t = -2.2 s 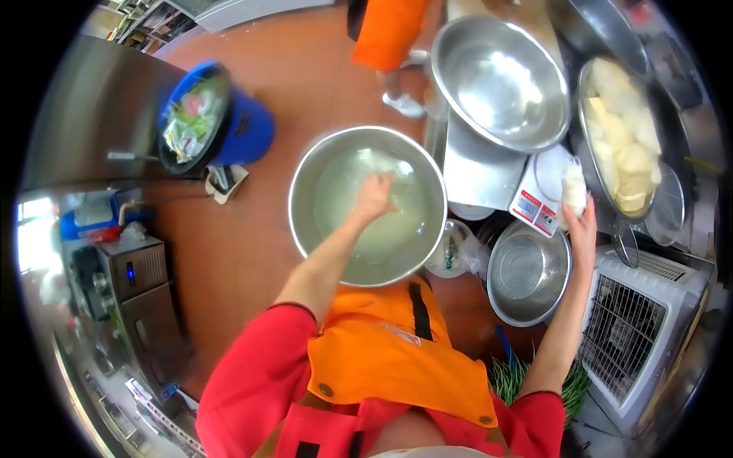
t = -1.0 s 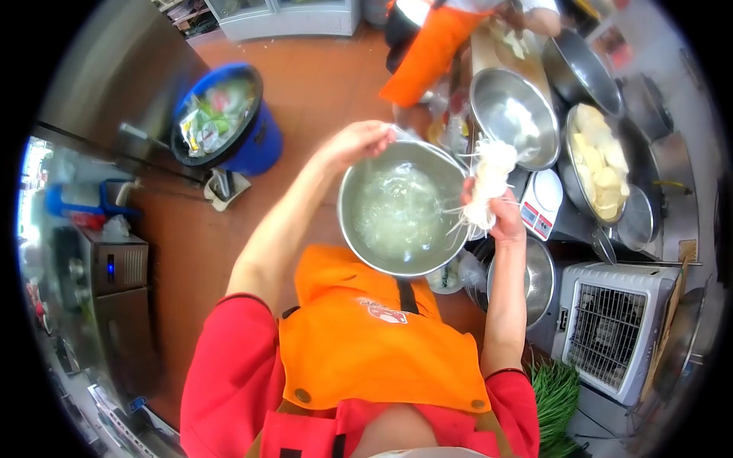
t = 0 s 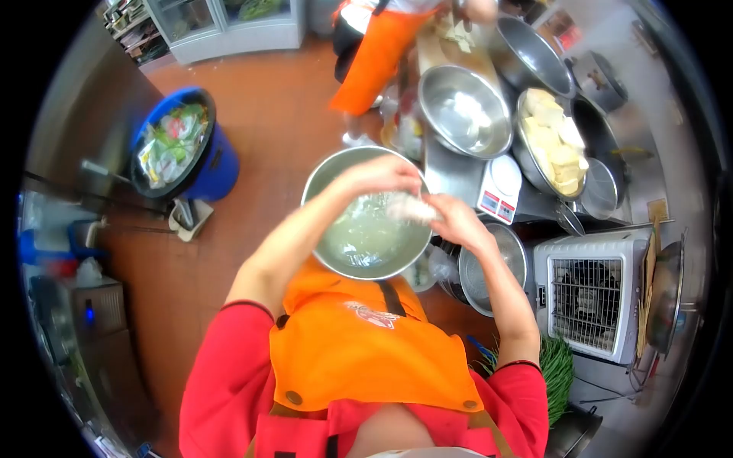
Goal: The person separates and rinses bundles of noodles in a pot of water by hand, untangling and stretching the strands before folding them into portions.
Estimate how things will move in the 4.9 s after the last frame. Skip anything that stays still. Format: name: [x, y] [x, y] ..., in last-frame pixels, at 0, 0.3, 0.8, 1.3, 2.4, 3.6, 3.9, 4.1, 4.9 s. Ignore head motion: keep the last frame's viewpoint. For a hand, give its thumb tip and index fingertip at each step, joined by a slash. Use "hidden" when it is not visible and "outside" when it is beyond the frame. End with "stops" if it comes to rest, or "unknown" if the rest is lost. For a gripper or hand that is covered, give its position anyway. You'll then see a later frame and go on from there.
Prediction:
small folded white noodle bundle: [413, 210] [436, 173] [434, 199] [442, 184] [516, 175] [513, 233] [430, 293] [413, 270] [407, 270]
left hand: [418, 185]/[414, 190] [436, 211]/[429, 216] [431, 211]/[427, 212] [433, 200]/[435, 200] [400, 226]/[403, 229] [372, 223]/[374, 226] [351, 201]/[354, 202] [350, 194]/[350, 196] [345, 199]/[344, 203]
right hand: [434, 220]/[426, 196] [445, 193]/[454, 173] [436, 212]/[445, 197] [452, 211]/[458, 190] [517, 191]/[528, 171] [507, 244]/[518, 236] [425, 299]/[430, 297] [408, 274]/[413, 275] [401, 257]/[404, 252]

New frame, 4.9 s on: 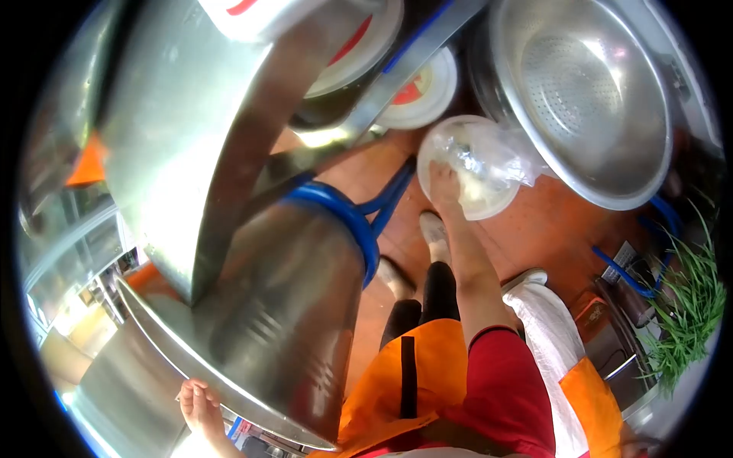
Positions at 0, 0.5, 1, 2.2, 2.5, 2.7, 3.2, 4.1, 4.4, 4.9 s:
large white noodle bundle: hidden hidden hidden hidden hidden hidden hidden [322, 340] [309, 352] [281, 378]
left hand: [194, 386]/[200, 386] [204, 403]/[207, 400] [230, 345]/[208, 318] [331, 363]/[327, 333] [291, 347]/[289, 313] [280, 335]/[274, 307] [321, 330]/[320, 311] [309, 330]/[327, 321] [291, 340]/[306, 329] [286, 324]/[305, 323]
right hand: [436, 178]/[435, 164] [456, 193]/[445, 172] [534, 302]/[530, 262] [287, 299]/[295, 275] [320, 299]/[333, 287] [313, 303]/[328, 291] [234, 372]/[237, 337] [240, 420]/[232, 394] [239, 388]/[232, 364] [274, 417]/[241, 387]

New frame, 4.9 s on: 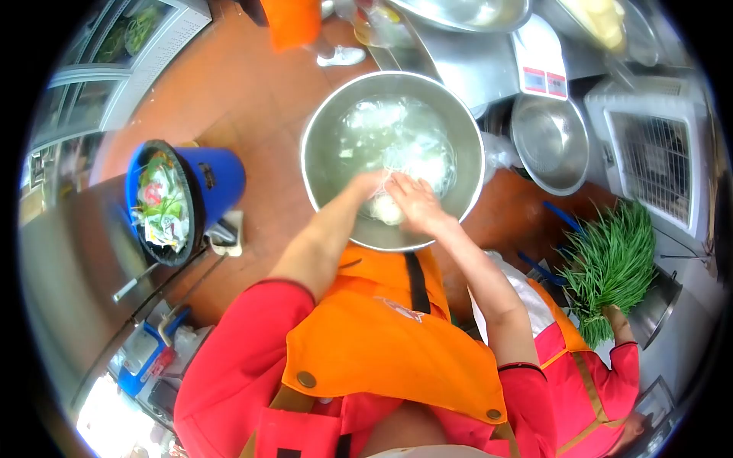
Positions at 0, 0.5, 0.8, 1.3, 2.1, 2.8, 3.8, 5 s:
large white noodle bundle: [388, 204] [384, 201] [392, 199] [402, 187] [411, 181] [384, 187] [382, 180] [426, 178]
left hand: [397, 173]/[402, 180] [389, 173]/[387, 178] [366, 171]/[369, 158] [340, 174]/[346, 162] [395, 190]/[383, 175] [377, 183]/[360, 149] [397, 216]/[415, 183] [353, 199]/[386, 201]
right hand: [403, 215]/[392, 184] [406, 220]/[396, 199] [400, 213]/[401, 203] [414, 174]/[408, 170] [416, 183]/[409, 176] [401, 235]/[391, 201] [417, 176]/[394, 179] [475, 135]/[434, 112]

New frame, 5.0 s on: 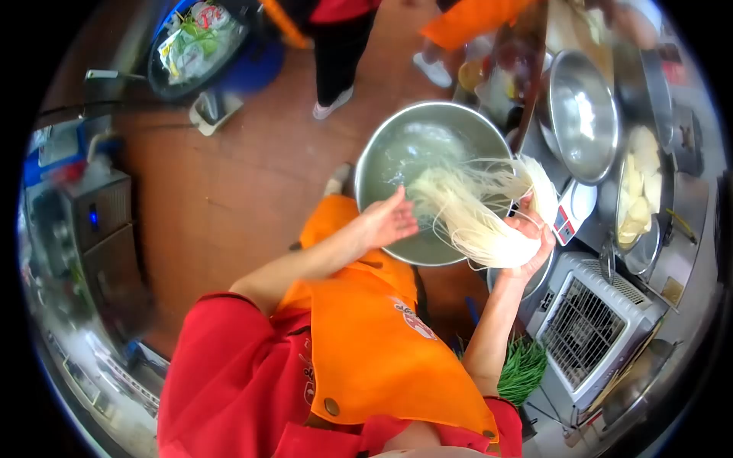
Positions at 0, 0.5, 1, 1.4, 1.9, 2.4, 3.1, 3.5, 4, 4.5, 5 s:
large white noodle bundle: [490, 224] [504, 231] [477, 239] [477, 237] [479, 242] [478, 245] [472, 242] [470, 239] [470, 237] [470, 238] [473, 241]
left hand: [402, 186]/[413, 208] [416, 193]/[437, 221] [422, 160]/[446, 171] [424, 162]/[436, 163] [424, 161]/[438, 172] [433, 198]/[440, 193] [431, 181]/[437, 182] [439, 177]/[444, 177] [445, 201]/[444, 176] [449, 219]/[451, 182] [430, 185]/[433, 176]
right hand: [547, 230]/[531, 194] [566, 231]/[552, 191] [522, 282]/[509, 230] [515, 294]/[506, 243] [520, 296]/[512, 243] [511, 295]/[505, 241] [503, 288]/[493, 239] [491, 282]/[480, 236] [491, 276]/[477, 229] [492, 273]/[475, 224] [503, 272]/[496, 238]

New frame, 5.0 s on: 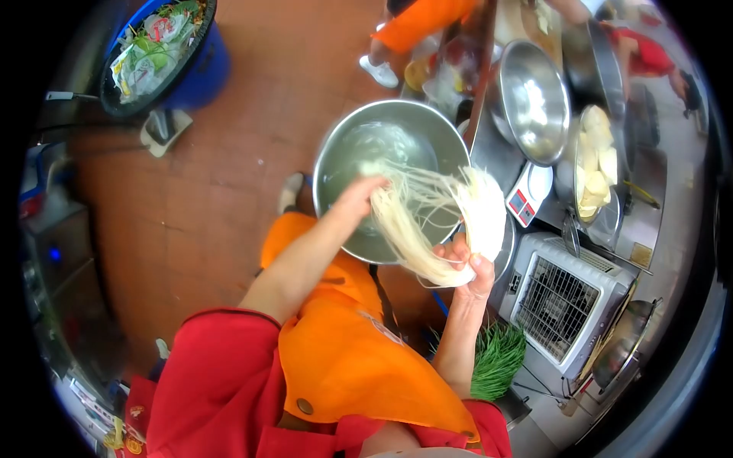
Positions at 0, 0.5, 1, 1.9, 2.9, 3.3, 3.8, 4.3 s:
large white noodle bundle: [439, 231] [399, 217] [373, 187] [397, 202] [385, 222] [391, 221] [388, 221] [380, 204]
left hand: [388, 182]/[389, 174] [384, 189]/[379, 158] [375, 193]/[376, 164] [405, 230]/[403, 191] [387, 238]/[385, 213] [391, 233]/[391, 210] [371, 229]/[381, 203] [360, 205]/[363, 180]
right hand: [475, 255]/[462, 224] [422, 217]/[426, 202] [413, 209]/[419, 196] [414, 227]/[402, 220] [382, 248]/[385, 233] [403, 243]/[401, 231] [425, 249]/[418, 249] [511, 258]/[502, 266]

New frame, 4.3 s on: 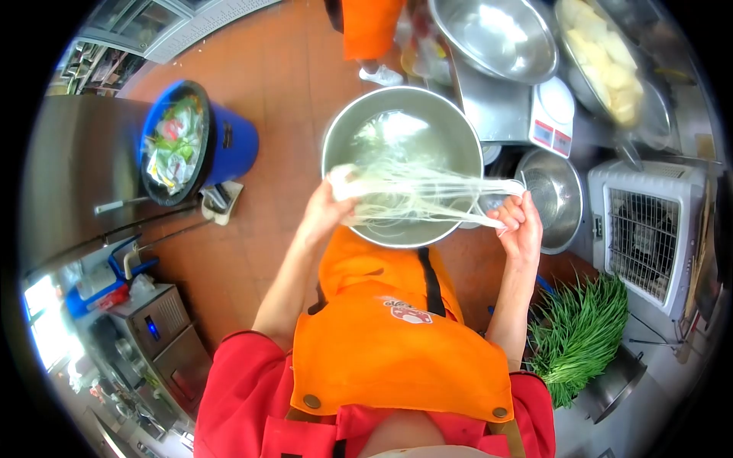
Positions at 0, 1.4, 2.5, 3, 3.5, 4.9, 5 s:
large white noodle bundle: [364, 189] [376, 207] [280, 193] [287, 210] [307, 213] [284, 232] [284, 232]
thin bunch of white noodle strands: [493, 197] [495, 172] [410, 189] [401, 205] [437, 170] [425, 154] [420, 161]
left hand: [356, 198]/[352, 176] [337, 194]/[328, 172] [318, 204]/[315, 179] [302, 215]/[297, 195] [322, 211]/[326, 196] [290, 198]/[289, 183] [311, 199]/[324, 191]
right hand: [531, 192]/[521, 204] [518, 167]/[510, 168] [415, 193]/[421, 183] [409, 220]/[412, 212] [457, 177]/[448, 173] [456, 145]/[445, 152] [440, 156]/[430, 162]

